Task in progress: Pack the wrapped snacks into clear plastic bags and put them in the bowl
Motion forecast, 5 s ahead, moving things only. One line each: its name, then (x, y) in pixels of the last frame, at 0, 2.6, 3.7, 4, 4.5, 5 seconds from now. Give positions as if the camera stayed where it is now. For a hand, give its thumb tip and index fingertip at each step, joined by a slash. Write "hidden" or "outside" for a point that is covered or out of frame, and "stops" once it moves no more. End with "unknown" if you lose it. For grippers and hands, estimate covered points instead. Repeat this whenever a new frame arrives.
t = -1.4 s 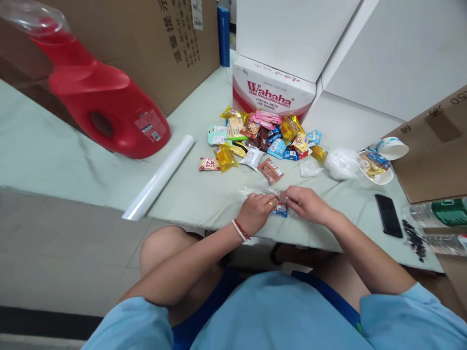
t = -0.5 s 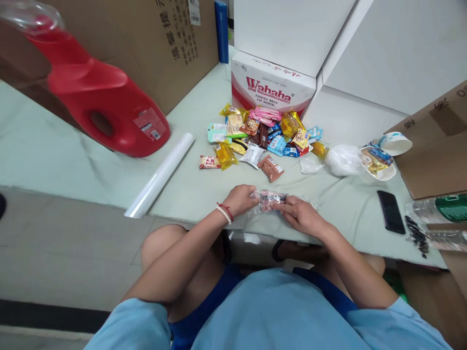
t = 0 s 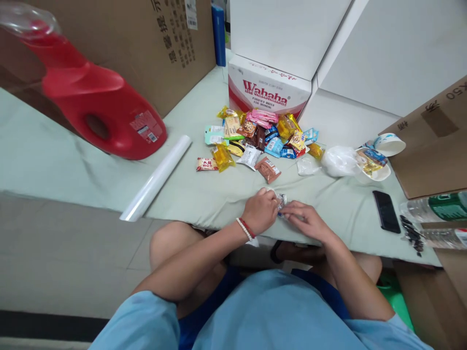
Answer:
plastic-wrapped blue snack bundle: (281, 204) (379, 169) stops
clear plastic wrap sheet: (308, 166) (308, 166) (280, 200) (282, 200) (288, 198) (282, 198)
left hand: (275, 205)/(279, 206) (283, 226)/(286, 224) (278, 198)/(275, 198) (277, 196)/(278, 197) (277, 187)/(270, 193) (275, 186)/(267, 192)
right hand: (287, 210)/(280, 209) (394, 166)/(389, 163) (299, 199)/(299, 196) (287, 202)/(287, 199) (312, 199)/(312, 202) (284, 217)/(281, 210)

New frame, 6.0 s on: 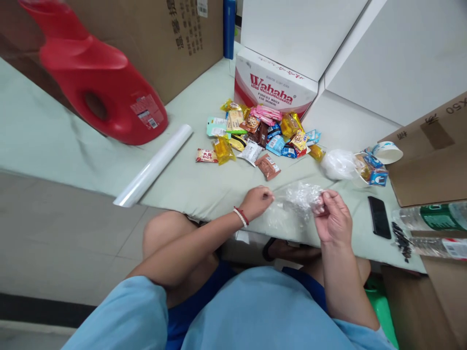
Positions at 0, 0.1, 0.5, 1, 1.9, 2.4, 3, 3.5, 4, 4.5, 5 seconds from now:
clear plastic wrap sheet: (298, 200) (294, 197) (294, 192) (289, 211) (282, 167) (279, 190) (285, 204) (279, 208) stops
blue snack packet: (289, 152) (289, 152) (289, 152) (289, 152) (289, 152) (289, 152) (289, 152) (289, 152) (285, 148) (288, 181) (275, 199)
yellow snack packet: (299, 142) (299, 142) (299, 142) (299, 142) (299, 142) (299, 142) (299, 142) (299, 142) (299, 142) (299, 142) (288, 147)
left hand: (275, 199)/(273, 199) (268, 187)/(264, 188) (255, 165)/(254, 176) (260, 180)/(265, 183) (238, 158)/(244, 150) (253, 185)/(255, 200) (266, 189)/(271, 185) (270, 202)/(270, 188) (268, 192)/(270, 181) (261, 198)/(262, 184) (256, 195)/(259, 184)
right hand: (323, 194)/(323, 194) (330, 194)/(332, 193) (348, 202)/(350, 201) (333, 211)/(332, 208) (317, 180)/(328, 167) (313, 187)/(304, 190) (300, 214)/(302, 209) (329, 202)/(333, 198) (285, 156)/(282, 143) (287, 187)/(287, 176) (285, 155)/(285, 153)

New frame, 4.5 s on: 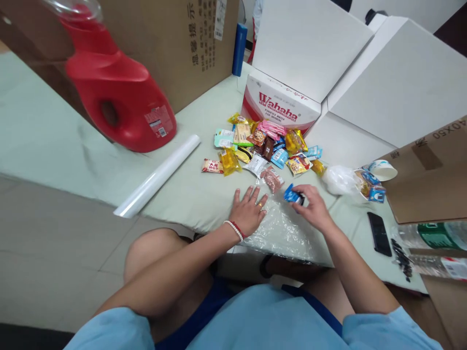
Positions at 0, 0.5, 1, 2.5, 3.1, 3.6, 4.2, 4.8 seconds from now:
clear plastic wrap sheet: (286, 226) (286, 226) (286, 226) (286, 226) (286, 226) (282, 227) (285, 206) (284, 207)
blue snack packet: (293, 195) (280, 212) (280, 212) (280, 212) (280, 212) (280, 212) (280, 212) (281, 216)
yellow snack packet: (298, 165) (293, 162) (309, 178) (278, 209) (281, 211) (284, 211) (284, 211) (278, 208)
left hand: (266, 211)/(267, 196) (261, 208)/(264, 197) (260, 208)/(263, 196) (263, 213)/(266, 200) (262, 212)/(262, 199) (246, 248)/(260, 238) (259, 194)/(254, 196) (259, 185)/(262, 180)
right hand: (293, 201)/(293, 190) (290, 169)/(289, 167) (310, 172)/(305, 173) (283, 216)/(275, 201) (280, 220)/(278, 200) (300, 257)/(294, 248) (306, 207)/(305, 211) (286, 210)/(278, 204)

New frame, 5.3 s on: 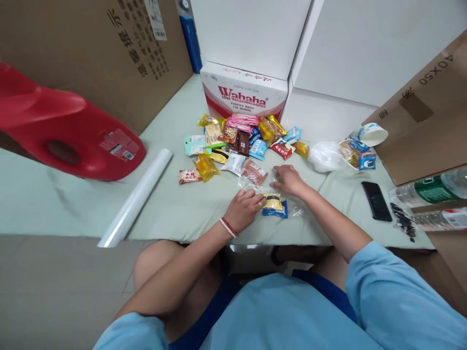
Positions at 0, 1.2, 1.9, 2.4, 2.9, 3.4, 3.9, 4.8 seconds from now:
clear plastic wrap sheet: (274, 201) (271, 203) (282, 210) (270, 202) (275, 203) (349, 186) (355, 150) hidden
blue snack packet: (274, 210) (272, 207) (279, 211) (272, 206) (271, 204) (348, 187) (355, 150) hidden
yellow snack packet: (273, 202) (271, 202) (273, 199) (268, 197) (279, 199) (358, 180) hidden hidden
left hand: (261, 204)/(266, 202) (263, 205)/(266, 206) (271, 211)/(277, 207) (262, 201)/(262, 195) (282, 231)/(287, 228) (266, 211)/(272, 211) (264, 212)/(271, 212) (259, 194)/(255, 205)
right hand: (273, 184)/(273, 170) (276, 215)/(264, 215) (300, 212)/(300, 214) (275, 194)/(272, 196) (287, 207)/(281, 204) (358, 186)/(357, 182) (361, 143)/(362, 144) (334, 143)/(335, 143)

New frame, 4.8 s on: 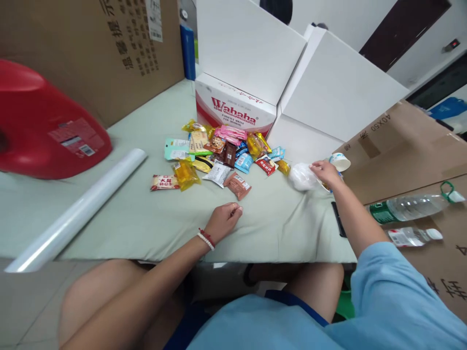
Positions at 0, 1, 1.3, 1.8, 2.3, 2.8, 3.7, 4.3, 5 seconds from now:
clear plastic wrap sheet: (308, 175) (249, 206) (252, 207) (260, 216) (256, 217) (248, 212) (254, 209) (264, 207) (262, 218)
left hand: (243, 208)/(237, 219) (245, 207)/(243, 208) (249, 215)/(246, 208) (248, 213)/(242, 211) (249, 218)/(247, 214) (242, 205)/(235, 213) (226, 204)/(224, 207) (244, 218)/(246, 209) (256, 225)/(251, 233)
right hand: (311, 166)/(312, 165) (249, 211)/(252, 211) (254, 212)/(257, 213) (275, 209)/(270, 206) (265, 213)/(265, 205) (262, 216)/(256, 213) (281, 212)/(285, 213) (288, 215)/(292, 218) (283, 214)/(285, 211)

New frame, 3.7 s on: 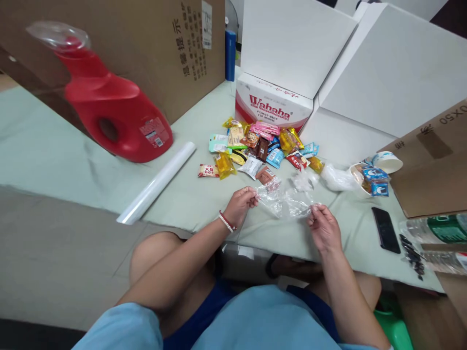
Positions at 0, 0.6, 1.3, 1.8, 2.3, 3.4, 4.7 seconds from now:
clear plastic wrap sheet: (285, 201) (294, 201) (292, 211) (274, 222) (273, 224) (269, 226) (271, 229)
left hand: (258, 193)/(256, 196) (274, 209)/(276, 201) (285, 217)/(280, 224) (281, 212)/(279, 214) (285, 211)/(278, 212) (282, 207)/(278, 213) (282, 206)/(275, 209)
right hand: (313, 208)/(316, 209) (319, 211)/(323, 216) (315, 210)/(316, 207) (293, 204)/(296, 202) (294, 206)/(297, 207) (299, 215)/(294, 213) (288, 220)/(284, 217)

